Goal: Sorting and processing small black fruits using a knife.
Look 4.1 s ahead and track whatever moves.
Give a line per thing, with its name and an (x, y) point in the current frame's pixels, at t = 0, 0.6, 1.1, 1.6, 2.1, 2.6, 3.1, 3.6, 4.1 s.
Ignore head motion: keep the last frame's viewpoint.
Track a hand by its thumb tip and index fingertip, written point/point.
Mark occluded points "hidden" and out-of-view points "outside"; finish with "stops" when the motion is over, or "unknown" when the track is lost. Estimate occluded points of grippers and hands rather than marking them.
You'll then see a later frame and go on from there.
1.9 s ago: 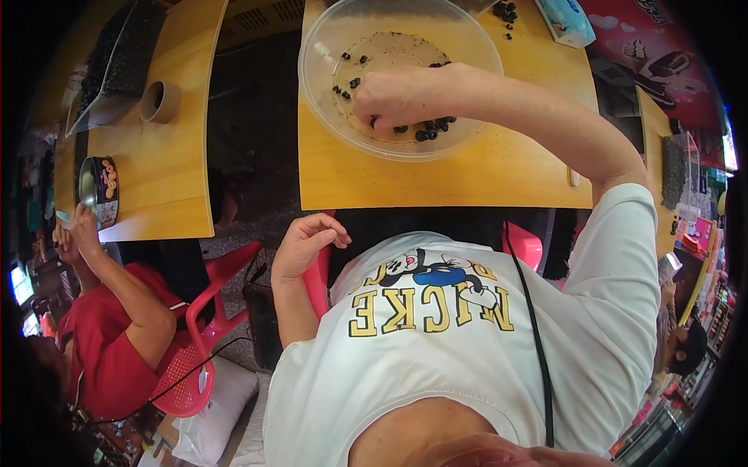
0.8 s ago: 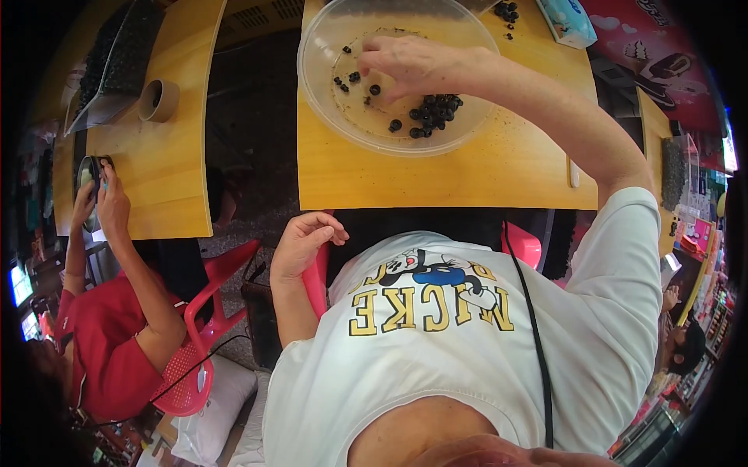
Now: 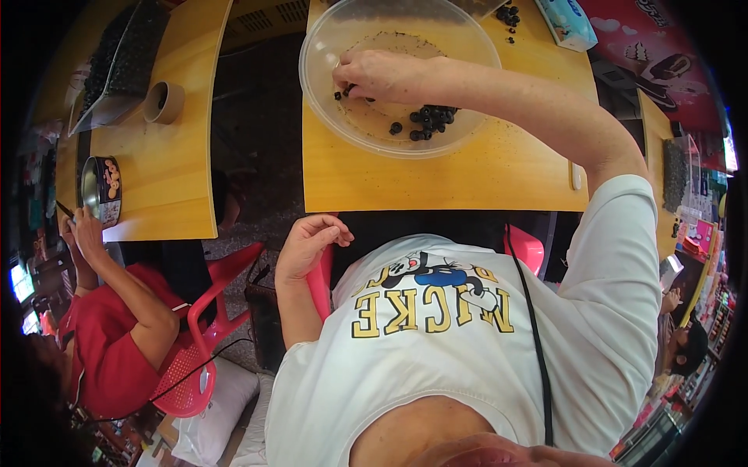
few small black fruit pieces: (348, 90) (396, 24) (518, 36) (520, 37) (520, 37) (520, 37) (520, 37) hidden hidden
few small black fruit pieces: hidden (356, 56) (356, 56) (356, 56) (356, 56) (358, 56) (343, 56) (434, 36) (521, 36)
right hand: (353, 99)/(349, 85) (415, 26)/(411, 23) (520, 38)/(522, 39) (537, 41)/(537, 47) (373, 105)/(378, 97) (373, 59)/(373, 51) (354, 56)/(354, 53) (424, 23)/(427, 26) (521, 25)/(522, 25)

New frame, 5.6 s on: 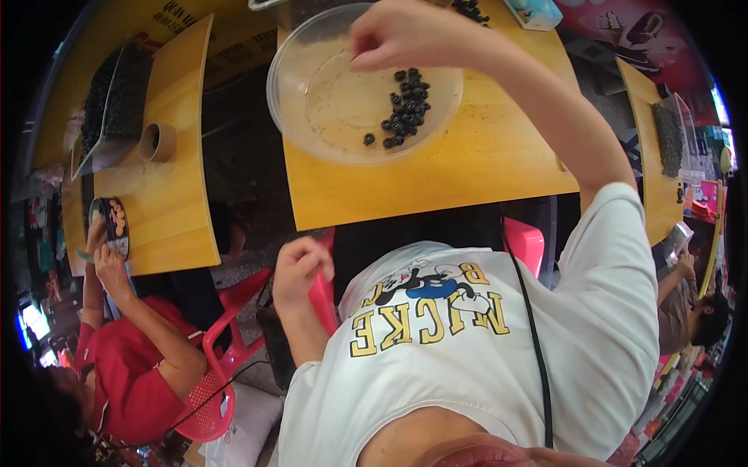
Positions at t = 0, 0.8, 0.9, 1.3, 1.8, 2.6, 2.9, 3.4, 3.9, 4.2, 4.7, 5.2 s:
clear round plastic bowl: (365, 84) (332, 118) (351, 124) (380, 128) (406, 164) stops
small knife: (561, 165) (561, 165) (561, 165) (584, 157) (635, 184) (607, 296) (618, 339) (504, 274) (479, 267) (480, 265) (536, 260) (514, 262)
small black fruit: hidden hidden hidden hidden (406, 112) (393, 113) (451, 202) (456, 230) (458, 254) (463, 258) (474, 287) (467, 253)
left hand: (315, 253)/(321, 254) (274, 176)/(265, 139) (280, 186)/(271, 146) (299, 180)/(288, 144) (318, 166)/(314, 153) (385, 114)/(384, 100) (423, 181)/(435, 165) (428, 233)/(435, 215) (426, 236)/(435, 221) (428, 241)/(436, 225) (442, 264)/(448, 248) (438, 239)/(450, 221)
right hand: (364, 61)/(378, 54) (526, 52)/(529, 47) (544, 75)/(547, 71) (555, 133)/(568, 125) (547, 55)/(542, 59) (554, 167)/(540, 162) (565, 173)/(545, 163) (490, 254)/(495, 237) (472, 262)/(487, 249) (473, 259)/(487, 246) (502, 218)/(508, 204) (489, 230)/(494, 216)

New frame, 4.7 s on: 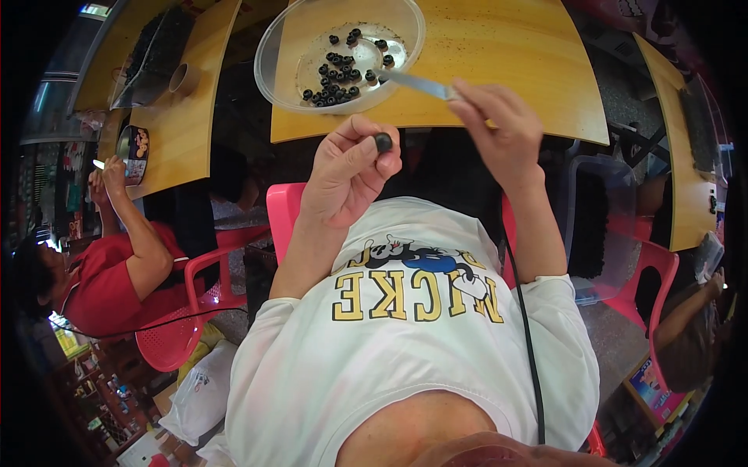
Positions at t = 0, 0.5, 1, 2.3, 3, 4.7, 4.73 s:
small knife: (449, 93) (440, 122) (414, 164) (454, 83) (473, 69) (414, 138) (414, 137)
small black fruit: (382, 142) (395, 128) (390, 122) (376, 142) hidden hidden hidden
small black fruit: (381, 44) (381, 44) (381, 44) (381, 44) (378, 45) (384, 124) (383, 125)
left hand: (367, 139)/(375, 123) (378, 129)/(395, 115) (374, 124)/(385, 118) (362, 138)/(374, 115) (378, 40)/(375, 38) (362, 123)/(380, 111) (362, 124)/(380, 111)
right hand: (453, 111)/(453, 90) (442, 128)/(437, 101) (421, 157)/(411, 129) (453, 98)/(456, 72) (480, 81)/(481, 64) (418, 149)/(415, 112) (418, 149)/(415, 113)

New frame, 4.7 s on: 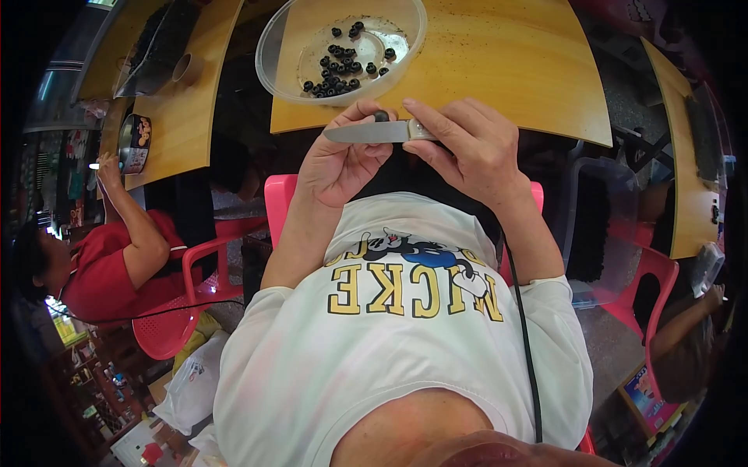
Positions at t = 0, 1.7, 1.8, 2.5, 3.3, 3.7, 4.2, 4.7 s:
small knife: (411, 130) (479, 57) (478, 57) (420, 128) (413, 123) (449, 83) (464, 63) (463, 62)
small black fruit: (390, 54) (387, 10) (382, 7) (376, 99) (380, 111) (373, 123) (376, 115) (372, 129)
left hand: (359, 115)/(378, 103) (384, 22)/(389, 21) (376, 15)/(384, 15) (355, 93)/(373, 86) (359, 104)/(371, 107) (355, 118)/(365, 110) (354, 111)/(378, 101) (355, 122)/(377, 116)
right hand: (416, 143)/(414, 105) (487, 69)/(487, 56) (487, 70)/(487, 56) (427, 138)/(427, 102) (418, 137)/(420, 104) (447, 102)/(449, 80) (471, 75)/(467, 63) (472, 76)/(467, 65)

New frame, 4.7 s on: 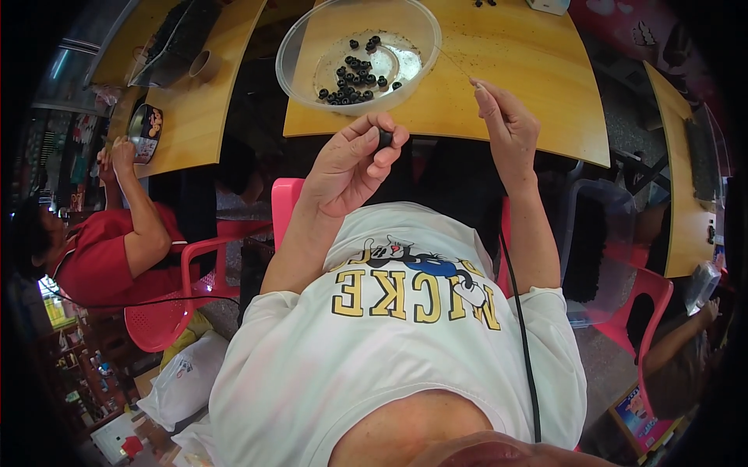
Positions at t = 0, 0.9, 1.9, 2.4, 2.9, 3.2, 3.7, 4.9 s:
small knife: (472, 81) (476, 84) (482, 77) (426, 141) (431, 131) (430, 132) (455, 105) (541, 79)
small black fruit: hidden hidden (403, 56) (403, 109) (403, 116) (400, 116) (398, 128) hidden
left hand: (369, 129)/(390, 125) outside (392, 57)/(407, 47) (389, 109)/(400, 96) (387, 108)/(397, 102) (384, 112)/(391, 108) (385, 128)/(384, 118) (635, 227)/(659, 227)
right hand: (480, 94)/(476, 83) (482, 94)/(479, 85) (489, 90)/(482, 81) (429, 155)/(434, 120) (433, 144)/(438, 111) (433, 144)/(438, 112) (460, 114)/(465, 94) (551, 81)/(526, 71)

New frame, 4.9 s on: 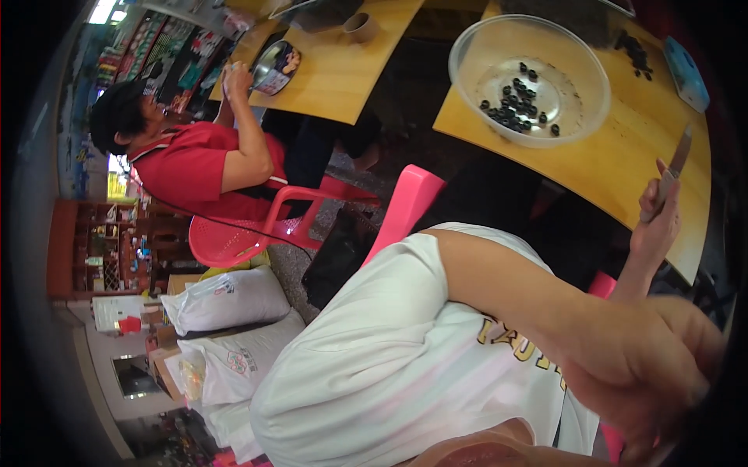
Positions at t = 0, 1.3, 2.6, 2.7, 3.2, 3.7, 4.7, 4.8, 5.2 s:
small knife: (670, 177) (654, 166) (567, 189) (569, 189) (616, 163) (615, 160) (620, 157) (619, 156) (600, 174)
small black fruit: hidden (558, 58) (547, 165) (548, 167) (534, 169) hidden hidden hidden hidden
few small black fruits: hidden hidden hidden hidden hidden hidden (560, 124) (558, 141) (560, 163)
left hand: (692, 349)/(703, 357) (550, 52)/(557, 61) (533, 156)/(543, 155) (534, 159)/(544, 157) (522, 160)/(538, 152) (519, 46)/(518, 49) (550, 104)/(568, 109) (551, 119)/(568, 128) (556, 139)/(569, 152)
right hand: (677, 184)/(660, 163) (662, 172)/(640, 158) (566, 203)/(581, 174) (567, 203)/(582, 174) (610, 173)/(617, 158) (617, 170)/(623, 156) (623, 171)/(619, 157) (624, 172)/(619, 158) (605, 186)/(604, 167)

